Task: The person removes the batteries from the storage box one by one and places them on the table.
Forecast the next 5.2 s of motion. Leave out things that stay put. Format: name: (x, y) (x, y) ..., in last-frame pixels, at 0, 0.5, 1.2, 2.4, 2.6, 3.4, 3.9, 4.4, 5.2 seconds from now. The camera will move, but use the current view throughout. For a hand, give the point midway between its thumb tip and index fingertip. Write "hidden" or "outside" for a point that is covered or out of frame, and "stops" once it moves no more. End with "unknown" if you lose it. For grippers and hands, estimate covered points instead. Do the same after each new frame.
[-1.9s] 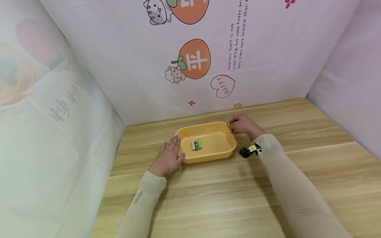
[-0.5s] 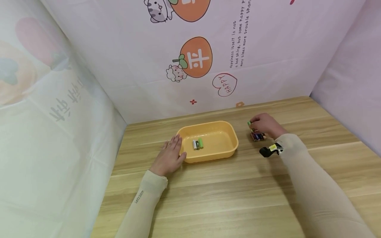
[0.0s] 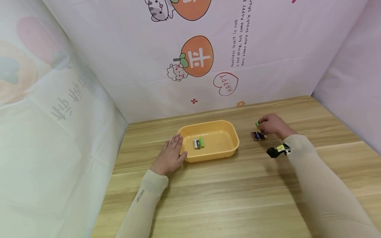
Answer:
green and gold battery: (258, 126) (262, 127) (266, 130) (268, 132) stops
right hand: (260, 125) (265, 126) (270, 128) (271, 131) (271, 131) (270, 126) (255, 122) (238, 123) (219, 127)

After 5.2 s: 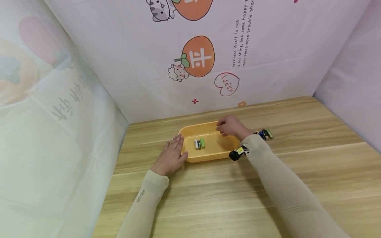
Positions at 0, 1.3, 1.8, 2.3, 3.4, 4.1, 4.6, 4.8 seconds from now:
light green battery: (202, 142) (202, 142) (202, 142) (203, 143) (208, 142) (209, 141) (209, 139) (210, 138)
right hand: (220, 127) (207, 136) (209, 140) (209, 142) (210, 140) (210, 138) (210, 135) (211, 134)

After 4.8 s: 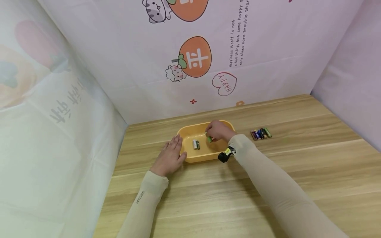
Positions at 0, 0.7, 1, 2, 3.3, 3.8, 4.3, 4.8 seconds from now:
light green battery: (209, 138) (219, 135) (224, 133) (239, 131) (266, 130) (269, 131) stops
right hand: (210, 134) (221, 130) (225, 129) (241, 126) (267, 124) (271, 127) (274, 128) (274, 129)

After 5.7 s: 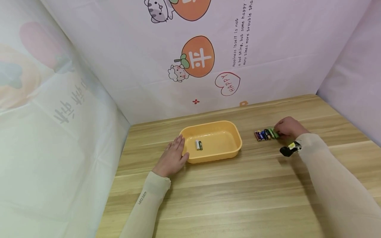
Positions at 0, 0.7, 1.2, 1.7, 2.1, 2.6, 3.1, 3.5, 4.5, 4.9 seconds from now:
right hand: (278, 130) (265, 121) (251, 121) (238, 121) (228, 123) (218, 127) (210, 132) (207, 137) (205, 145) (207, 145)

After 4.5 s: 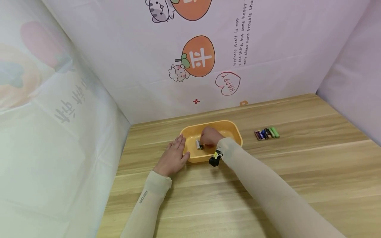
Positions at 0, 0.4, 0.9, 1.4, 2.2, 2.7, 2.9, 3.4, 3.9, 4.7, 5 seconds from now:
black and green battery: (201, 145) (202, 145) (208, 144) (212, 142) (213, 140) (215, 138) (217, 136) (223, 133) (234, 130) (250, 128) (257, 127)
right hand: (205, 144) (208, 145) (213, 145) (218, 141) (215, 141) (217, 137) (219, 135) (225, 131) (235, 128) (252, 126) (259, 125)

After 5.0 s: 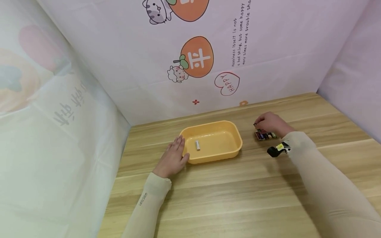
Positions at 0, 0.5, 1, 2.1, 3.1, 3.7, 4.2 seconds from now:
black and green battery: (257, 128) (268, 128) (278, 130) (280, 132) (280, 133) (280, 133) hidden
right hand: (259, 125) (270, 126) (280, 128) (283, 130) (283, 128) (270, 121) (248, 120)

